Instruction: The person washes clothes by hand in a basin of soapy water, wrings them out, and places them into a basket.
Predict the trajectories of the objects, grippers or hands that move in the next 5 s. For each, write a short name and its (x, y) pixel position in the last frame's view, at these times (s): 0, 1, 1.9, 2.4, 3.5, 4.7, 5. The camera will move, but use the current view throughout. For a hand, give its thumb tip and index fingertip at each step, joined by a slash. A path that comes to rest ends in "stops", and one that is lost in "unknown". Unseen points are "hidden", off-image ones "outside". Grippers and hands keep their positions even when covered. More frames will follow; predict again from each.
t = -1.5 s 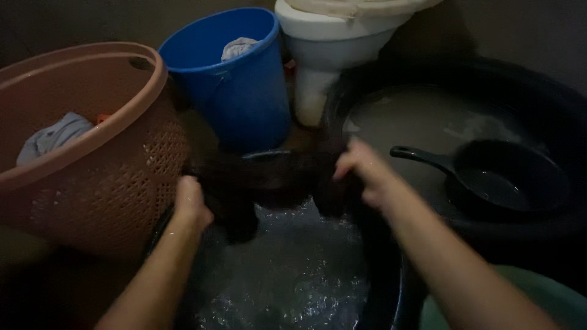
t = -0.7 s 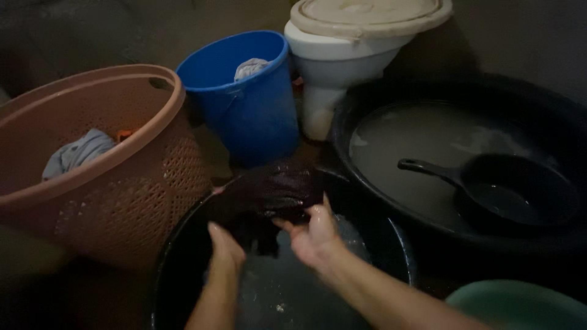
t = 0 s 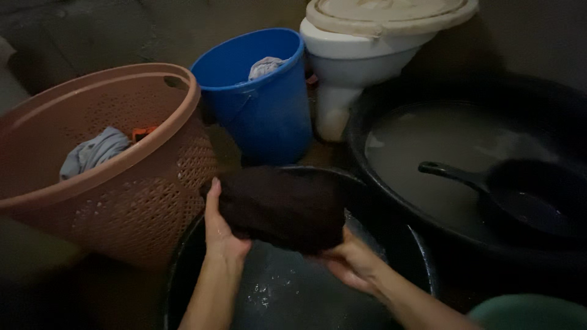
dark brown garment: (280, 209) (292, 201) (272, 215) (271, 232) (177, 85) (163, 146) (163, 146)
left hand: (211, 181)/(233, 180) (257, 177)/(280, 182) (303, 169)/(289, 180) (328, 218)/(318, 218) outside/(32, 115) (208, 105)/(217, 102) (209, 117)/(216, 115)
right hand: (316, 244)/(320, 213) (319, 170)/(306, 169) (245, 263)/(242, 258) (262, 279)/(257, 274) (145, 119)/(117, 1) (244, 109)/(237, 91) (251, 119)/(243, 92)

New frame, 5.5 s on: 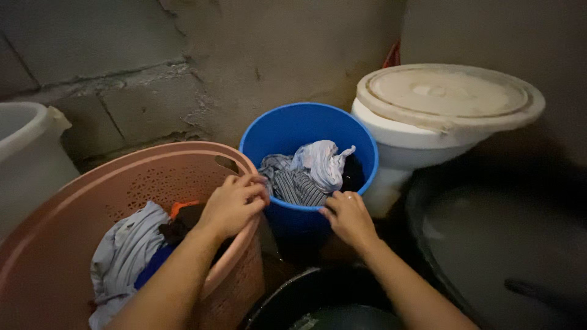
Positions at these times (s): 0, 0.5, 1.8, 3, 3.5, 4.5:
blue plastic bucket: (309, 174) (373, 204) (341, 190) (353, 196) (347, 191) (358, 190)
gray-blue garment: (275, 167) (275, 167) (285, 186) (346, 207) (356, 285) outside
left hand: (262, 205)/(264, 203) (295, 213)/(309, 199) (293, 239)/(265, 221) (294, 236)/(282, 219) (291, 233)/(278, 214) (299, 233)/(273, 212)
right hand: (320, 211)/(327, 209) (338, 275)/(343, 272) (284, 177)/(300, 143) (379, 206)/(369, 188) (363, 285)/(348, 271) (358, 247)/(347, 247)

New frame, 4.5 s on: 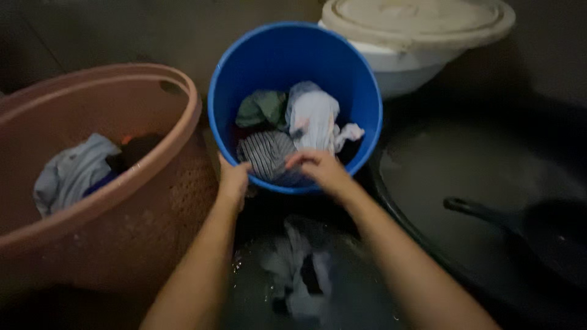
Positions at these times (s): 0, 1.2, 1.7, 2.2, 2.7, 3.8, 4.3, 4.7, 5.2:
blue plastic bucket: (295, 108) (298, 122) (299, 124) (307, 126) (293, 120) (300, 112) (295, 112) (278, 104) (282, 98)
light blue shirt: (303, 92) (295, 105) (304, 109) (266, 161) (269, 168) (309, 152) (324, 176) (321, 160) (337, 261)
blue and yellow patterned cloth: hidden hidden hidden hidden hidden (319, 115) (295, 129) (281, 103) (274, 179)
white garment with pink marks: (316, 121) (316, 121) (316, 121) (316, 121) (302, 135) (294, 95) stops
left hand: (249, 164)/(224, 144) (241, 172)/(222, 149) (242, 172)/(218, 152) (248, 167)/(223, 145) (246, 174)/(225, 155) (252, 167)/(230, 150) (259, 172)/(261, 138) (272, 183)/(263, 162) (263, 167)/(265, 153)
right hand: (302, 171)/(292, 172) (310, 92)/(314, 74) (317, 93)/(322, 95) (266, 158)/(258, 148) (307, 149)/(332, 107) (312, 132)/(320, 120) (326, 136)/(329, 113) (318, 136)/(323, 107) (322, 241)/(299, 221)

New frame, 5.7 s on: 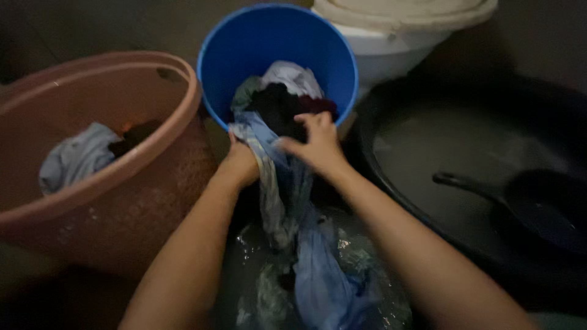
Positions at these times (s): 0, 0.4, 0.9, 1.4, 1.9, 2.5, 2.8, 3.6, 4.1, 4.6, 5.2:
blue plastic bucket: (278, 78) (279, 81) (266, 82) (264, 104) stops
gray-blue garment: (310, 259) (310, 259) (310, 259) (310, 259) (310, 259) (310, 259) (310, 259) (347, 228) (333, 255) (328, 249) (329, 245)
light blue shirt: (326, 275) (321, 263) (295, 209) (297, 237) (321, 280) (236, 292) (241, 297) (266, 291) (276, 311) stops
blue and yellow patterned cloth: (271, 179) (273, 167) outside stops
black garment: (277, 108) (287, 122) (321, 246) (259, 309) (259, 309) (259, 309) (259, 309) hidden hidden hidden hidden
left hand: (272, 157)/(273, 137) (257, 163)/(265, 153) (252, 155)/(262, 120) (270, 165)/(264, 155) (312, 266)/(304, 252) (272, 271)/(244, 240) (306, 291)/(286, 265) (320, 262)/(314, 254) (288, 233)/(277, 198) (323, 294)/(316, 255) outside/(338, 306)
right hand: (287, 155)/(292, 132) (292, 175)/(294, 160) (342, 312)/(342, 309) outside/(325, 312) (333, 288)/(341, 282) (340, 292)/(323, 273) (344, 303)/(320, 267) (352, 197)/(345, 178) (380, 237)/(404, 210) (346, 312)/(334, 269) outside/(327, 298)

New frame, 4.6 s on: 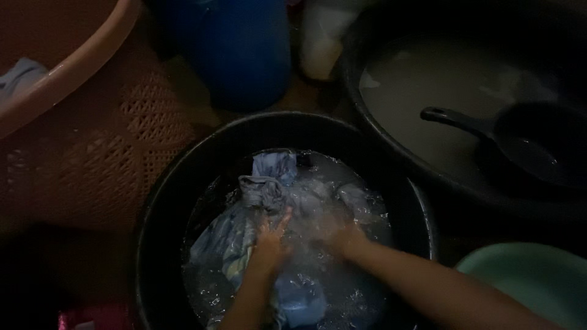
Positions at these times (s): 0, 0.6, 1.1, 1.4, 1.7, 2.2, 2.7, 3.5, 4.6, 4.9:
gray-blue garment: (298, 202) (299, 197) (291, 199) (292, 203) (288, 208) (230, 190) (280, 209) (294, 187) (255, 185) (270, 183)
left hand: (294, 249)/(287, 211) (309, 292)/(308, 259) (274, 190)/(272, 191) (269, 223)/(261, 211) (286, 243)/(271, 221) (185, 166)/(210, 164) (255, 182)/(259, 193) (272, 198)/(265, 204) (181, 140)/(188, 148) (248, 188)/(261, 201)
right hand: (316, 264)/(305, 223) (307, 286)/(296, 251) (312, 229)/(298, 198) (307, 239)/(313, 219) (303, 229)/(298, 204) (239, 208)/(246, 167) (278, 160)/(294, 161) (298, 242)/(292, 182) (315, 185)/(312, 158) (300, 214)/(319, 197)

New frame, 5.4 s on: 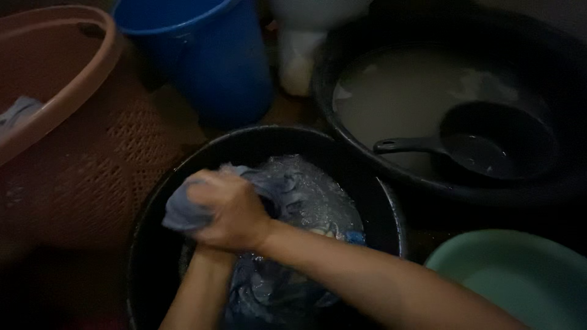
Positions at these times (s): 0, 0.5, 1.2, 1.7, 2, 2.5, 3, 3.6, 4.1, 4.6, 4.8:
gray-blue garment: (225, 197) (239, 160) (263, 194) (243, 202) (240, 193) (277, 198) (266, 211) (274, 200) (272, 210) (226, 176) (189, 185)
light blue shirt: (257, 293) (257, 293) (257, 293) (257, 293) (257, 293) (257, 293) (220, 287) (195, 282) (208, 291) stops
left hand: (205, 180)/(228, 171) (199, 150)/(223, 137) (237, 191)/(231, 181) (250, 220)/(257, 216) (238, 198)/(256, 190) (241, 177)/(247, 177) (265, 248)/(258, 248) (194, 234)/(190, 252) (271, 247)/(265, 229) (145, 111)/(150, 120) (94, 125)/(124, 134)
right hand: (180, 223)/(179, 201) (267, 171)/(277, 154) (300, 223)/(299, 181) (226, 240)/(236, 216) (185, 223)/(208, 215) (302, 176)/(309, 158) (291, 218)/(294, 195) (311, 224)/(304, 221) (288, 253)/(280, 219) (283, 225)/(276, 184) (245, 196)/(237, 159)

